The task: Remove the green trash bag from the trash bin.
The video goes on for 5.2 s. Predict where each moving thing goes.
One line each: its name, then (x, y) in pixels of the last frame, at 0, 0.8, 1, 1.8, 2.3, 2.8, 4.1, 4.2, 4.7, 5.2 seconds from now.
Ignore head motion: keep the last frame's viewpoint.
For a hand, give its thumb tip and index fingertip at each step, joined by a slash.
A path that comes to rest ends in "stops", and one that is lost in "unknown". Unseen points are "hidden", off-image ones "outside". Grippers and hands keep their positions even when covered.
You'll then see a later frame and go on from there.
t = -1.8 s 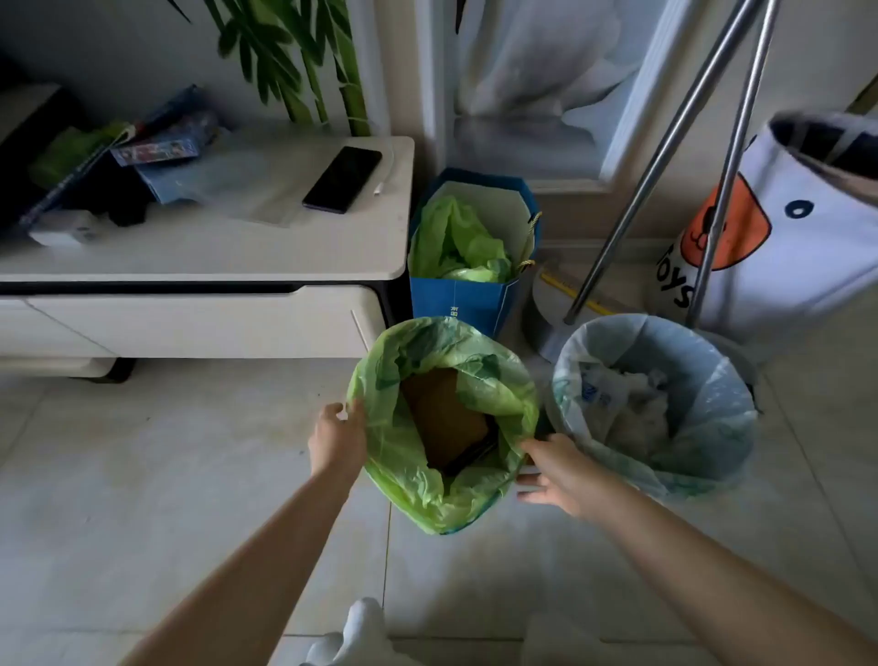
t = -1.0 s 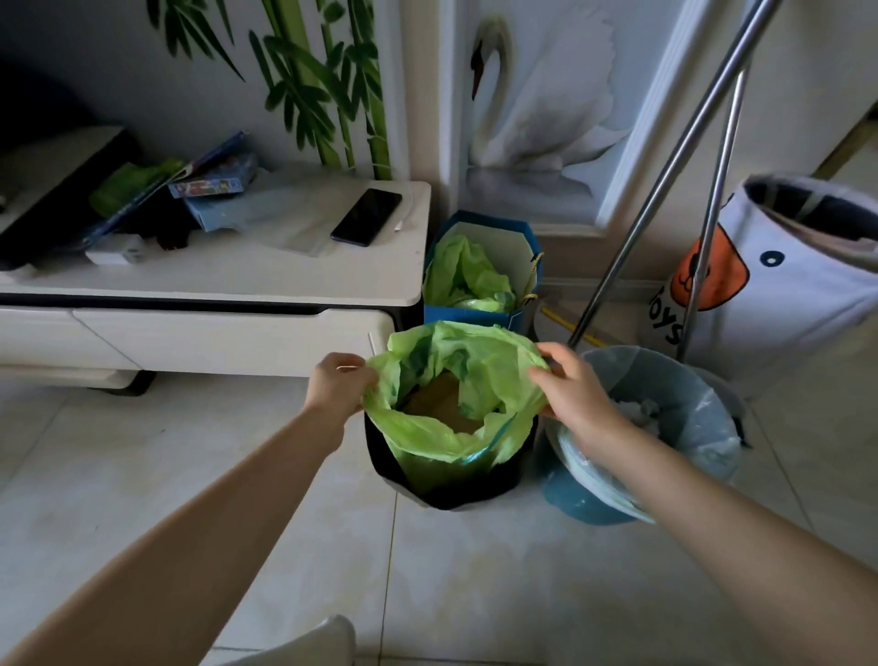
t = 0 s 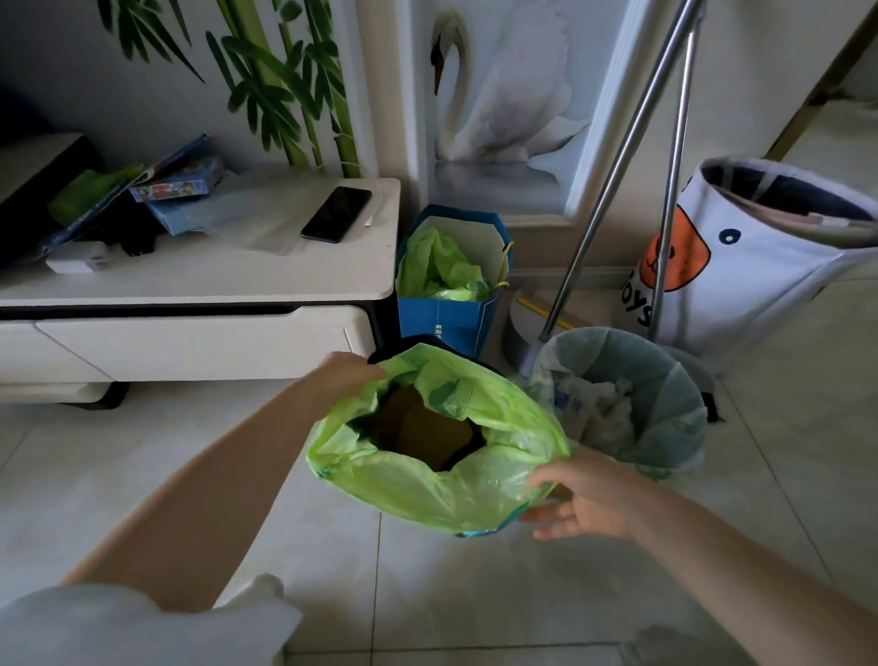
green trash bag: (439, 439) (417, 320) (411, 290) (429, 603) (438, 596) (442, 572) (405, 529) (410, 533) (423, 521) (459, 531)
left hand: (386, 375)/(375, 382) (297, 209)/(300, 209) (235, 151)/(241, 152) (233, 543)/(234, 542) (297, 590)/(303, 579) (318, 593)/(268, 531) (170, 517)/(186, 519) (189, 518)/(193, 527) (217, 495)/(234, 499) (437, 386)/(448, 395)
right hand: (524, 498)/(524, 478) (533, 221)/(523, 220) (587, 172)/(574, 163) (695, 570)/(704, 579) (586, 632)/(584, 630) (516, 553)/(545, 528) (603, 474)/(592, 489) (601, 482)/(585, 496) (587, 460)/(581, 465) (676, 434)/(669, 440)

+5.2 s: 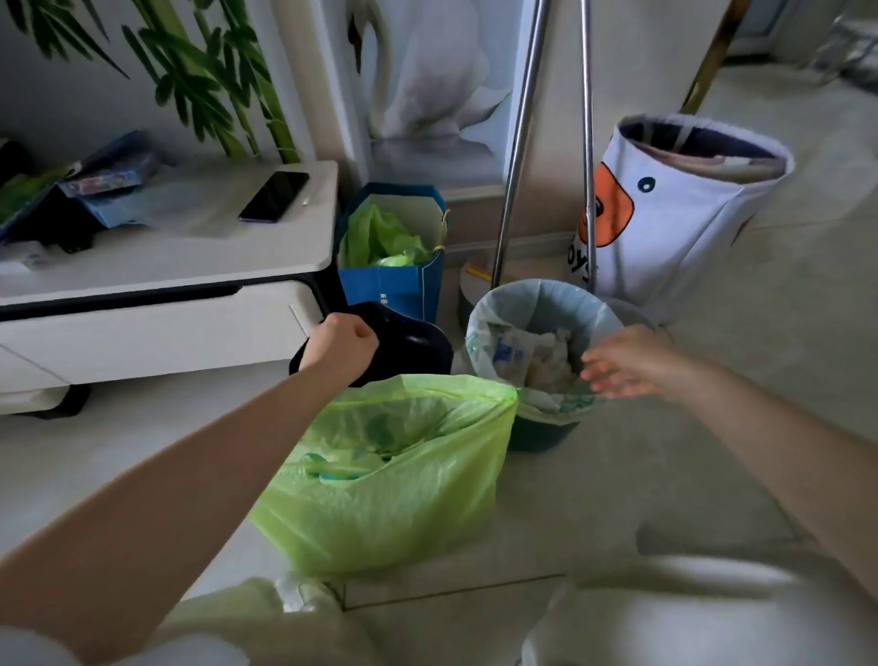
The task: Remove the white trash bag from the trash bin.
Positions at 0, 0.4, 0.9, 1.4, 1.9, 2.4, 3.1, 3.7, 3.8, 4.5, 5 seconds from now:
white trash bag with green print: (542, 350) (542, 350) (553, 339) (565, 343) (569, 323) (588, 346) (590, 339) (592, 282) (599, 268) (751, 288) outside
left hand: (365, 336)/(378, 344) (463, 337)/(461, 346) (474, 323)/(469, 326) (484, 343)/(487, 349) (492, 290)/(485, 293) (468, 339)/(447, 316) (547, 303)/(537, 287) (526, 181)/(521, 199) (526, 155)/(523, 177) outside (741, 140)/(722, 178)
right hand: (588, 356)/(585, 363) (625, 379)/(626, 402) (618, 378)/(610, 379) (631, 354)/(630, 353) (651, 318)/(638, 311) (684, 354)/(684, 377) (623, 376)/(617, 380) (676, 274)/(670, 274) (694, 242)/(693, 242) outside outside

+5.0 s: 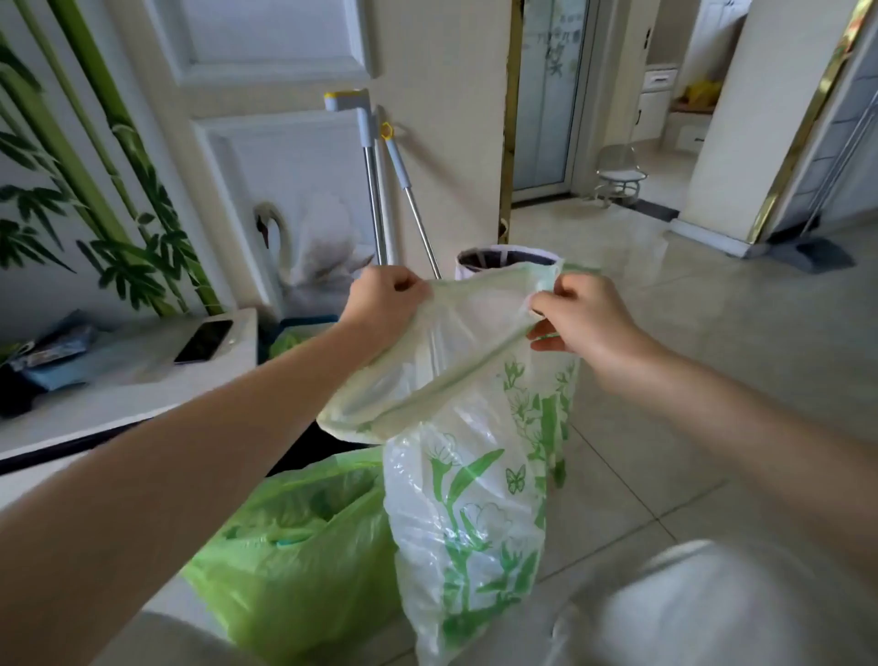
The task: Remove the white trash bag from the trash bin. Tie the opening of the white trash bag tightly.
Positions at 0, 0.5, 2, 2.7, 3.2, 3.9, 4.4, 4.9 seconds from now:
white trash bag with green print: (464, 453) (455, 556) (455, 577) (445, 615) (462, 607) (470, 616) (462, 623) (447, 625)
left hand: (424, 283)/(426, 296) (389, 476)/(390, 491) (391, 418)/(395, 432) (437, 442)/(446, 426) (491, 530)/(464, 469) (472, 514)/(457, 534) (456, 530)/(454, 517) (418, 501)/(426, 504)
right hand: (533, 300)/(530, 307) (522, 501)/(520, 498) (497, 391)/(494, 398) (437, 438)/(440, 443) (440, 433)/(449, 452) (459, 407)/(454, 416) (439, 409)/(431, 408) (494, 400)/(487, 403)

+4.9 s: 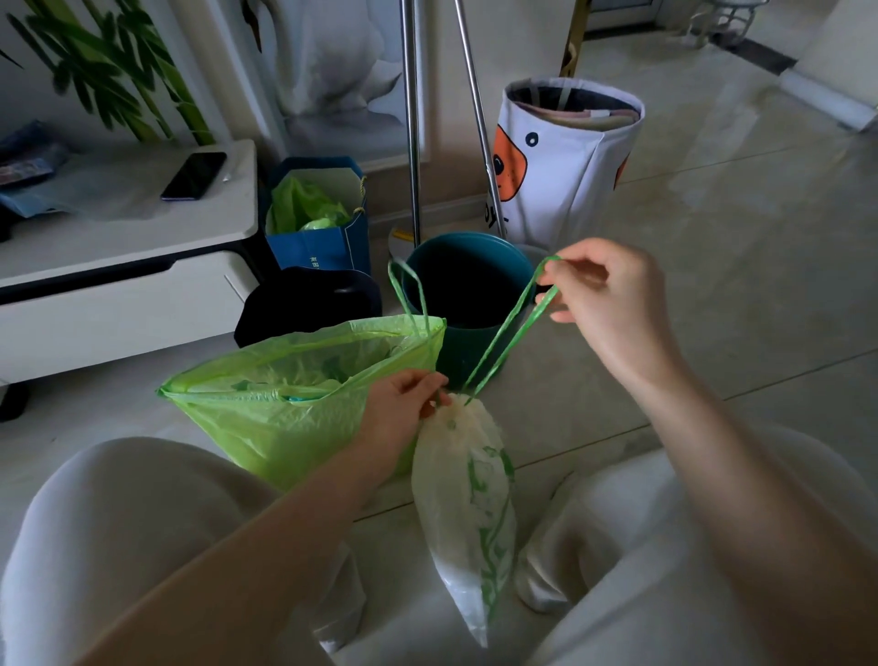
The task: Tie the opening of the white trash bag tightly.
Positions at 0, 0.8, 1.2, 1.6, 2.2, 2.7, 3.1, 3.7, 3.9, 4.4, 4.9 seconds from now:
left hand: (439, 378)/(448, 382) (498, 416)/(483, 440) (471, 393)/(473, 413) (469, 397)/(478, 400) (454, 401)/(466, 394) (442, 405)/(444, 397) (464, 409)/(454, 408) (458, 410)/(454, 405) (454, 405)/(449, 400) (425, 420)/(422, 420) (444, 449)/(441, 449)
right hand: (554, 268)/(545, 270) (499, 293)/(506, 254) (486, 379)/(500, 403) (491, 400)/(478, 397) (465, 406)/(459, 406) (466, 399)/(460, 403) (463, 416)/(465, 413) (476, 388)/(481, 387) (480, 376)/(471, 378) (517, 391)/(528, 406) (477, 405)/(475, 427)

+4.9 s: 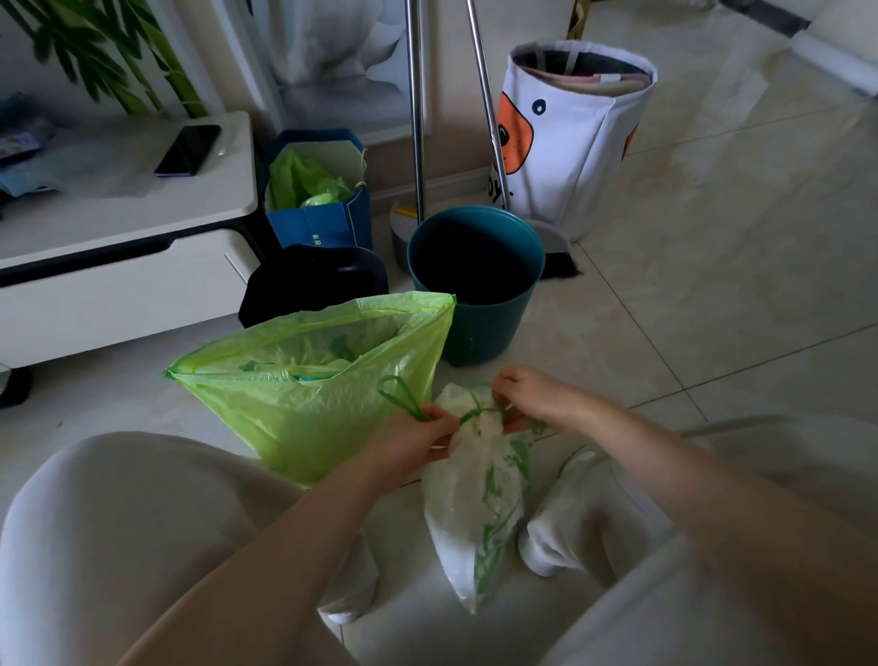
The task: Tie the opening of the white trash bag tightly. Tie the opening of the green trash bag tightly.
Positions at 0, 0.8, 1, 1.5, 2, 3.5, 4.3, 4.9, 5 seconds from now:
green trash bag: (316, 378) (316, 378) (316, 378) (316, 378) (309, 373) (224, 514) (209, 511) (262, 502) (274, 492)
white trash bag with green print: (475, 494) (499, 400) (503, 402) (466, 409) stops
left hand: (458, 425)/(455, 425) (487, 327)/(482, 327) (433, 349)/(430, 353) (313, 375)/(307, 360) (307, 407)/(321, 378) (203, 393)/(197, 401) (244, 317)/(243, 312) (358, 397)/(346, 358) (364, 372)/(344, 359)
right hand: (490, 381)/(489, 403) (568, 323)/(560, 339) (565, 337)/(574, 353) (453, 312)/(464, 321) (376, 307)/(390, 284) (323, 340)/(353, 358) (243, 335)/(245, 319) (234, 340)/(221, 349) (214, 324)/(194, 319)

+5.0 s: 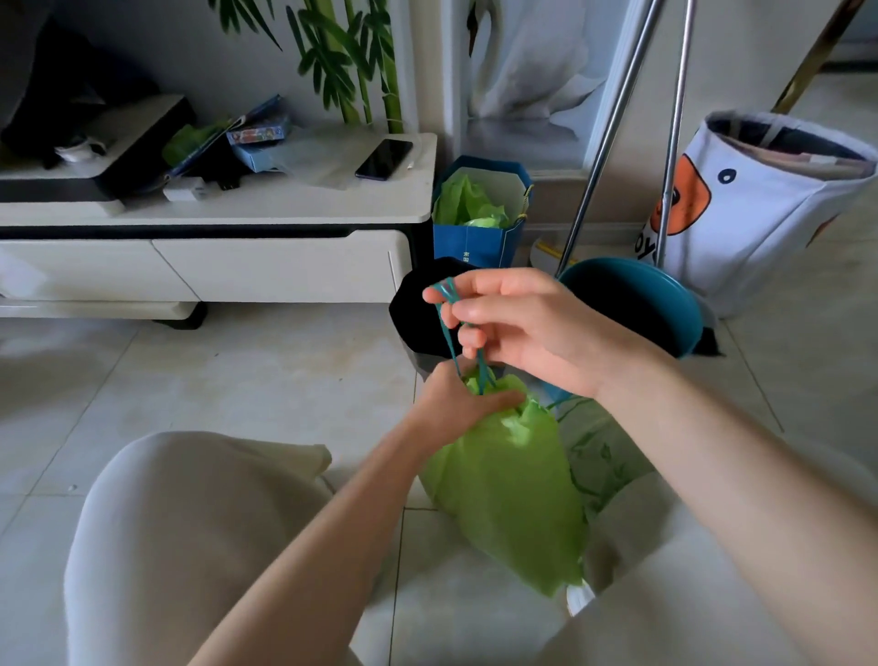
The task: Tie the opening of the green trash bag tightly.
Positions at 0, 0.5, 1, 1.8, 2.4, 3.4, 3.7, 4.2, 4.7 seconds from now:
green trash bag: (505, 483) (519, 481) (505, 498) (451, 509) (442, 484) (478, 527) (472, 532) (469, 532) (470, 541)
left hand: (523, 394)/(501, 376) (495, 423)/(477, 424) (490, 378)/(464, 415) (464, 408)/(465, 395) (423, 354)/(437, 362) (499, 441)/(492, 452) (481, 421)/(485, 442) (477, 422)/(481, 437) (466, 446)/(469, 447)
right hand: (449, 318)/(424, 309) (511, 254)/(479, 232) (479, 304)/(449, 283) (531, 255)/(505, 233) (584, 265)/(565, 274) (474, 329)/(485, 354) (468, 389)/(500, 419) (492, 427)/(477, 427) (473, 447)/(469, 440)

